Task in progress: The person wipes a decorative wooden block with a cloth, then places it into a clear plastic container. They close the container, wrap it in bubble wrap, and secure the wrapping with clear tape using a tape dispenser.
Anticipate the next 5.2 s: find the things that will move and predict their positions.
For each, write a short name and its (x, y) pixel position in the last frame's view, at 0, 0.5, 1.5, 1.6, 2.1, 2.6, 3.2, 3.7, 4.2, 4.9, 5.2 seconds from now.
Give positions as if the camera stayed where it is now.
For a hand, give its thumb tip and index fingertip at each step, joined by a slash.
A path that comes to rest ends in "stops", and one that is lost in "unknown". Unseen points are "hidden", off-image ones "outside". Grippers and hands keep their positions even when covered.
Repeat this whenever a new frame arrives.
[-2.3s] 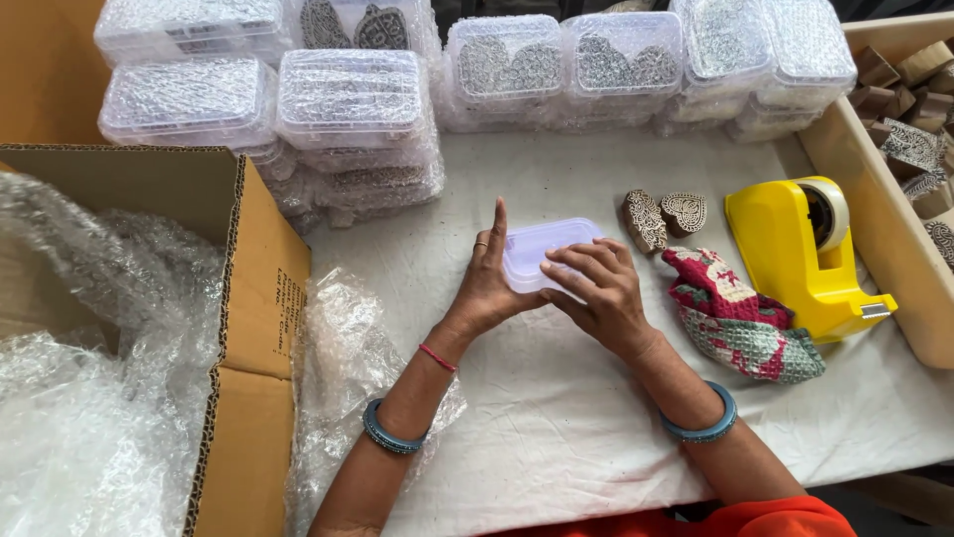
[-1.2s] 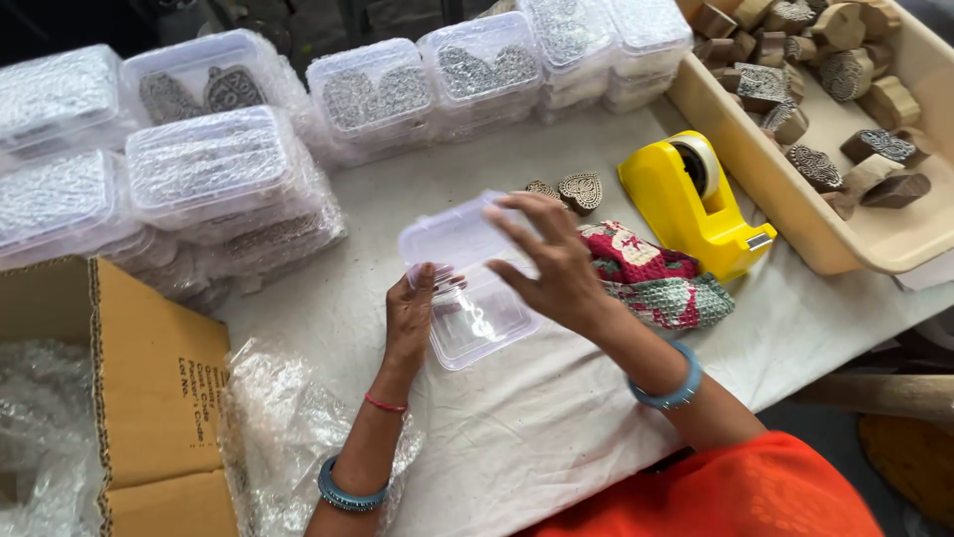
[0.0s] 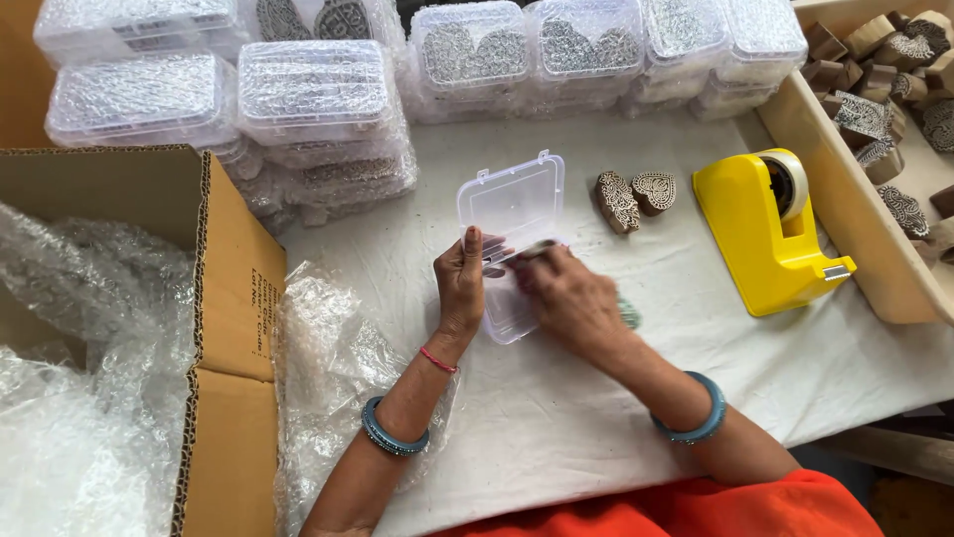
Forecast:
clear plastic hinged container: (514, 251) (541, 278) (547, 287) (549, 286) (552, 287) (541, 258) (527, 252) (553, 259) (495, 221) (559, 268) (546, 242)
red and green patterned cloth: (566, 280) (527, 242) (519, 272) (525, 265) (593, 271) (582, 274) (517, 300) (542, 286) (538, 410) (548, 304) (539, 319)
left hand: (475, 232)/(503, 245) (518, 258)/(517, 236) (525, 283)/(512, 244) (521, 287)/(518, 241) (494, 237)/(523, 235) (507, 243)/(529, 241) (477, 236)/(505, 239) (523, 263)/(530, 252) (448, 224)/(474, 219) (500, 253)/(529, 253) (492, 248)/(496, 215)
right hand: (527, 292)/(528, 265) (536, 244)/(531, 220) (530, 285)/(506, 261) (530, 288)/(505, 264) (592, 278)/(588, 259) (574, 298)/(569, 274) (527, 334)/(505, 318) (550, 322)/(534, 300) (579, 355)/(547, 350) (557, 280)/(538, 270) (548, 291)/(523, 293)

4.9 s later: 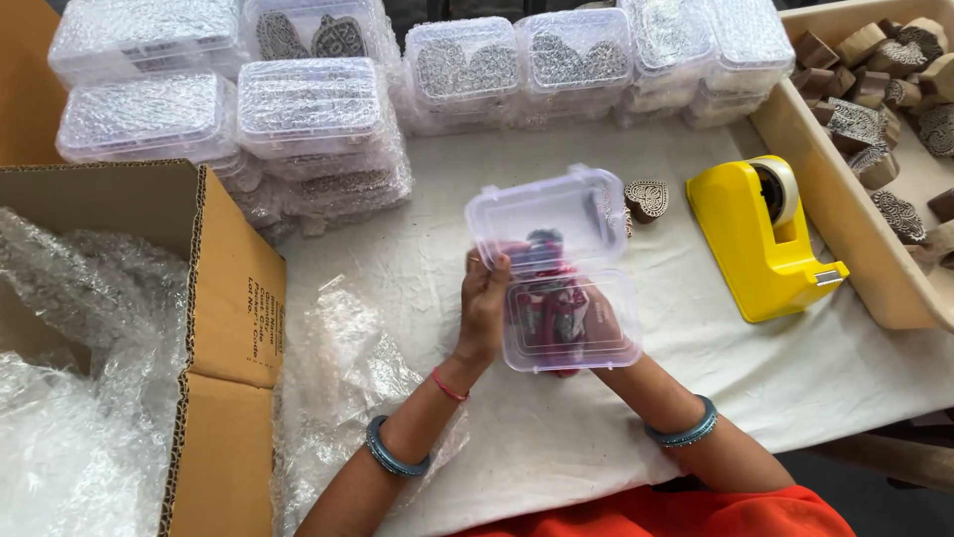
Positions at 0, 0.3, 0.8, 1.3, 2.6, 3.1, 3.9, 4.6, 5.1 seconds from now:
clear plastic hinged container: (556, 270) (542, 244) (503, 224) (493, 217) (548, 260) (529, 242) (560, 278) (553, 274) (523, 246)
red and green patterned cloth: (547, 306) (538, 321) (591, 276) (528, 336) (557, 305) (566, 328) (554, 247) (642, 275) (697, 285)
left hand: (498, 254)/(527, 255) (489, 249)/(494, 217) (455, 241)/(473, 229) (452, 244)/(463, 226) (510, 262)/(524, 254) (486, 241)/(506, 240) (543, 289)/(530, 255) (530, 279)/(516, 242) (497, 244)/(459, 198)
right hand: (555, 282)/(537, 272) (547, 293)/(523, 296) (623, 257)/(616, 244) (537, 348)/(531, 325) (551, 278)/(560, 254) (579, 315)/(560, 288) (535, 273)/(509, 232) (659, 263)/(661, 241) (568, 320)/(555, 290)

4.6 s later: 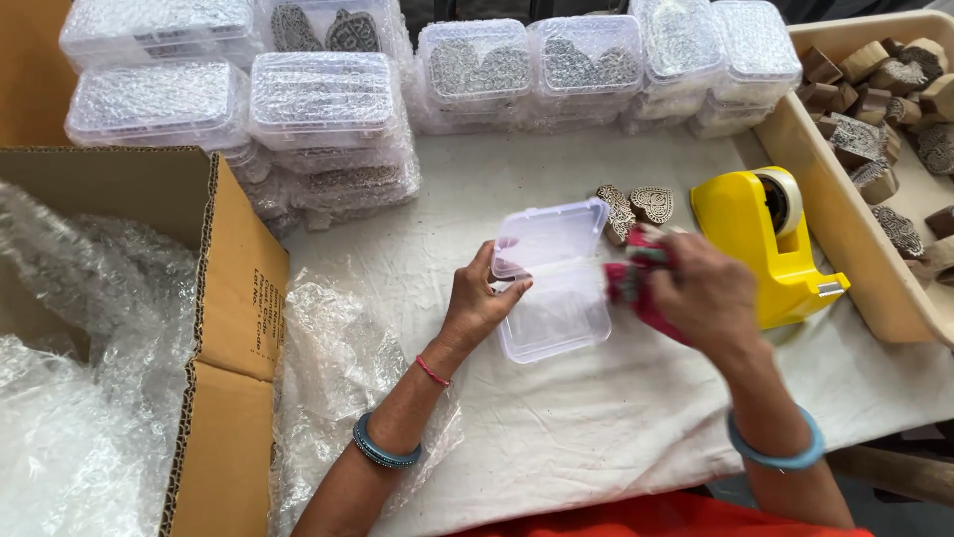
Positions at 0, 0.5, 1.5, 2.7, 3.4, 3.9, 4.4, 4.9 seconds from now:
clear plastic hinged container: (553, 277) (524, 249) (536, 222) stops
red and green patterned cloth: (645, 280) (708, 290) stops
oblong carved wooden block: (616, 212) (616, 212) (610, 205) (513, 252) (523, 252) stops
heart-shaped carved wooden block: (651, 204) (651, 204) (651, 204) (651, 204) (659, 204) (615, 219) (566, 251) (567, 248)
left hand: (530, 282)/(518, 245) (499, 246)/(461, 199) (535, 298)/(494, 219) (527, 298)/(487, 214) (535, 295)/(496, 216) (547, 300)/(502, 228) (530, 276)/(498, 240) (545, 283)/(500, 228)
right hand: (659, 270)/(662, 247) (567, 324)/(556, 294) (599, 223)/(614, 184) (510, 257)/(526, 240) (649, 221)/(669, 173) (615, 240)/(606, 191) (572, 273)/(545, 236) (576, 268)/(563, 227)

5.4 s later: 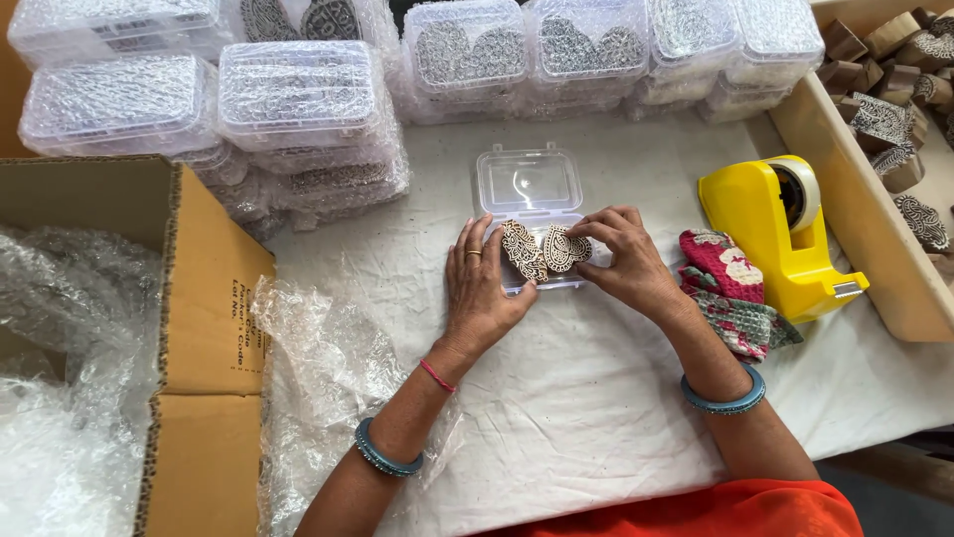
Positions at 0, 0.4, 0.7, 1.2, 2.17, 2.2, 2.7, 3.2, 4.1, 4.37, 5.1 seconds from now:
oblong carved wooden block: (523, 251) (523, 251) (516, 245) (523, 225) (519, 248) (519, 248) (525, 229) (510, 265) (515, 254) stops
left hand: (530, 287)/(495, 226) (500, 281)/(481, 218) (514, 297)/(476, 215) (515, 297)/(471, 212) (509, 300)/(481, 215) (509, 300)/(481, 216) (512, 297)/(476, 215) (508, 296)/(473, 215) (533, 294)/(494, 254) (524, 269)/(497, 253) (523, 268)/(493, 251)
right hand: (572, 271)/(569, 233) (548, 265)/(546, 226) (509, 272)/(516, 218) (516, 250)/(516, 185) (499, 245)/(541, 232) (500, 245)/(541, 232) (513, 239)/(513, 190) (527, 274)/(493, 267) (567, 270)/(562, 226) (567, 267)/(565, 230) (565, 270)/(567, 234)

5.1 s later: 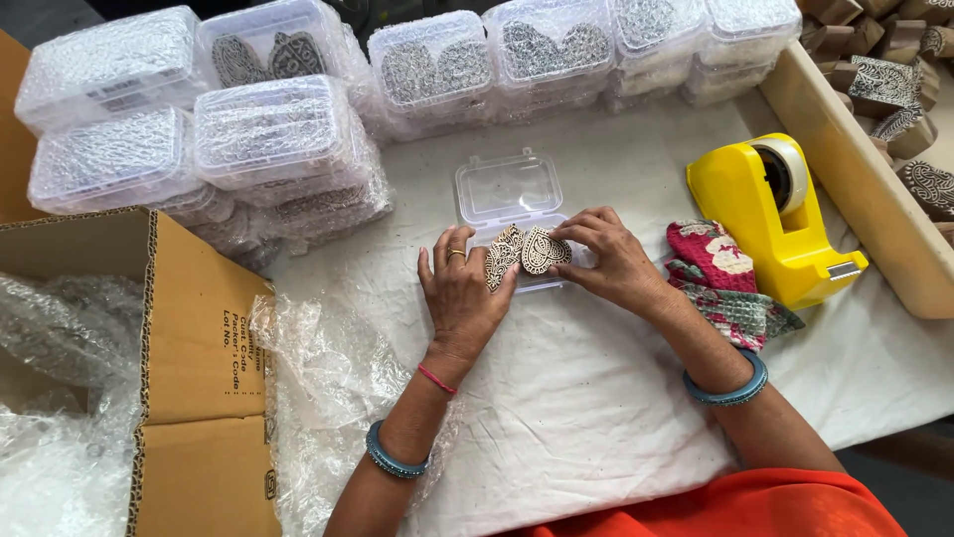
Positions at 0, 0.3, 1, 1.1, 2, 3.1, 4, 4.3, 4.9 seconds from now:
oblong carved wooden block: (502, 255) (502, 258) (500, 255) (500, 254) (500, 256) (498, 227) (500, 244) stops
left hand: (513, 270)/(482, 255) (513, 294)/(485, 237) (517, 302)/(492, 241) (517, 303)/(491, 240) (523, 302)/(469, 223) (507, 272)/(472, 209) (519, 295)/(481, 208) (516, 296)/(480, 211) (512, 288)/(480, 218)
right hand: (554, 270)/(553, 233) (561, 268)/(559, 233) (551, 271)/(557, 247) (550, 271)/(559, 250) (578, 204)/(582, 185) (562, 262)/(563, 194) (562, 275)/(557, 205) (562, 277)/(556, 208) (563, 276)/(562, 220)

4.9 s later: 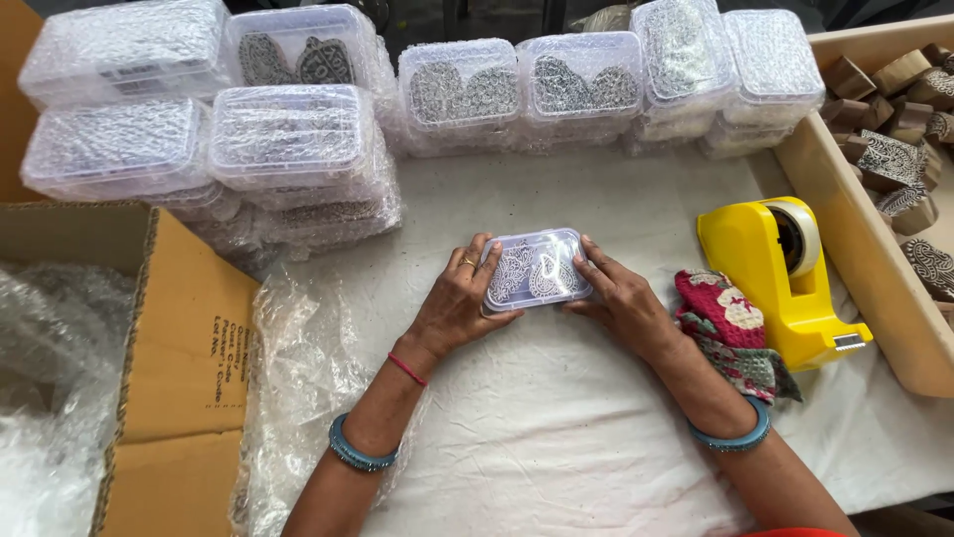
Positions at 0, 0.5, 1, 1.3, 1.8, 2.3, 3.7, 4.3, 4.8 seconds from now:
clear plastic hinged container: (535, 270) (537, 269) (534, 270) (534, 270) (536, 272) (535, 270) (542, 274) (498, 283) (498, 283)
oblong carved wooden block: (508, 274) (511, 273) (508, 274) (510, 273) (512, 272) hidden hidden (477, 282) (477, 282)
heart-shaped carved wooden block: (553, 273) (554, 273) (550, 274) (551, 274) (557, 274) (572, 282) (565, 279) (515, 287) (515, 287)
bubble wrap sheet: (310, 388) (310, 388) (310, 388) (310, 388) (310, 388) (310, 388) (310, 388) (306, 432) (339, 428)
left hand: (517, 317)/(493, 244) (521, 325)/(499, 242) (516, 321)/(496, 246) (518, 319)/(498, 246) (526, 320)/(499, 245) (564, 317)/(570, 263) (554, 306)/(552, 258) (449, 260)/(447, 213) (343, 271)/(342, 240)
right hand: (569, 310)/(575, 256) (578, 306)/(576, 256) (572, 308)/(573, 261) (574, 302)/(576, 263) (571, 316)/(578, 252) (581, 312)/(575, 256) (592, 298)/(592, 260) (397, 400)/(401, 363) (426, 365)/(420, 316)

